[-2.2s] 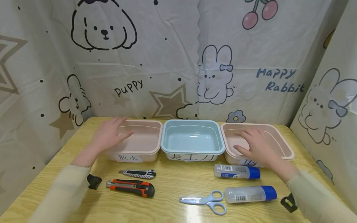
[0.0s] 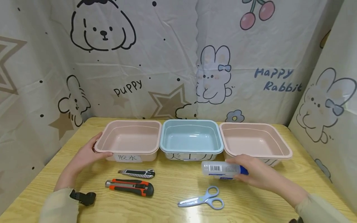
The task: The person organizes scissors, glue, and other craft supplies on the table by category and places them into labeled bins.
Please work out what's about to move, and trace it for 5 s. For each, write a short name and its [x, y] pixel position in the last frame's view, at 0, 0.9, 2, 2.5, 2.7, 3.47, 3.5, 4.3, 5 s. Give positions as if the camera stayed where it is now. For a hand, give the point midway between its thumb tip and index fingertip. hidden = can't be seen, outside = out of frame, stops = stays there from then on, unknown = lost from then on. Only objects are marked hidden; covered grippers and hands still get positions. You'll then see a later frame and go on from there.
clear glue bottle with blue cap: [226, 168] [180, 146] [148, 135] [138, 135] [136, 136] [136, 143] [136, 143] [134, 148] [134, 148]
right hand: [229, 168] [184, 145] [152, 134] [142, 133] [139, 135] [139, 141] [139, 141] [154, 138] [178, 151]

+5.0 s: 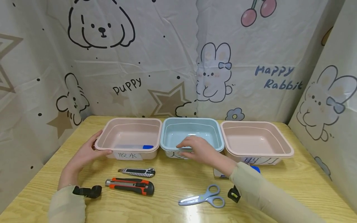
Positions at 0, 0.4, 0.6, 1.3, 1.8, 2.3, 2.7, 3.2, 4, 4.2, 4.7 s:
clear glue bottle with blue cap: [237, 172] [237, 172] [237, 172] [236, 172] [236, 173] [232, 175] [226, 175] [218, 168] [183, 152] [176, 147] [163, 138]
right hand: [178, 150] [193, 158] [202, 160] [231, 169] [234, 170] [230, 173] [225, 172] [218, 167] [185, 150] [178, 145] [163, 136]

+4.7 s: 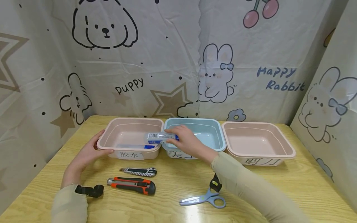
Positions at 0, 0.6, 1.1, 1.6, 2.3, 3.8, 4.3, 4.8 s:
clear glue bottle with blue cap: [165, 138] [146, 132] [140, 132] [141, 137] stops
right hand: [165, 136] [149, 130] [141, 130] [141, 134] [160, 132] [242, 135] [265, 135] [274, 138]

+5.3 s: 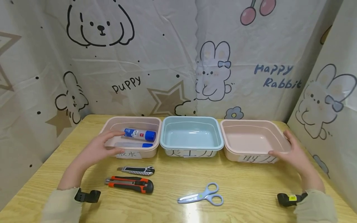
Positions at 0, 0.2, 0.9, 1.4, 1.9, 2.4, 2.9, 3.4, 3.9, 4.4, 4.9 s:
orange and black utility knife: [130, 184] [130, 184] [130, 184] [131, 184] [141, 176] [165, 153] [183, 136] [193, 134] [195, 135] [193, 139] [188, 142]
left hand: [127, 141] [130, 147] [138, 183] [134, 182] [144, 174] [164, 152] [181, 136] [190, 134] [193, 135] [190, 138] [189, 132]

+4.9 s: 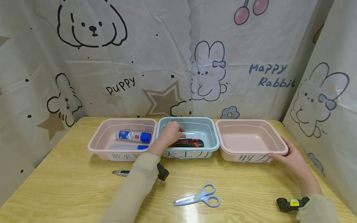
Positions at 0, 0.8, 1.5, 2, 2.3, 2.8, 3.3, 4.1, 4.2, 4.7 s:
small black and white utility knife: [129, 173] [129, 173] [129, 173] [129, 173] [129, 173] [133, 175] [138, 174] [166, 160] [170, 156] [184, 139]
left hand: [185, 133] [167, 138] [146, 158] [140, 170] [136, 174] [133, 175] [139, 172] [163, 157] [167, 154] [180, 139]

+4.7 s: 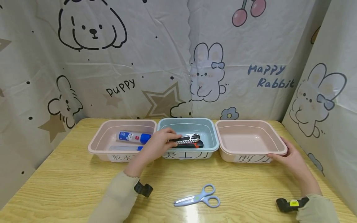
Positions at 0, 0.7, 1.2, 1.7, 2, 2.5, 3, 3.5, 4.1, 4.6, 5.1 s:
light blue scissors: [199, 198] [199, 198] [199, 198] [199, 198] [199, 198] [199, 198] [199, 198] [199, 196] [210, 179] [219, 167] [231, 158]
left hand: [180, 139] [184, 140] [184, 139] [188, 148] [190, 162] [192, 194] [191, 201] [192, 193] [200, 178] [210, 165] [221, 156]

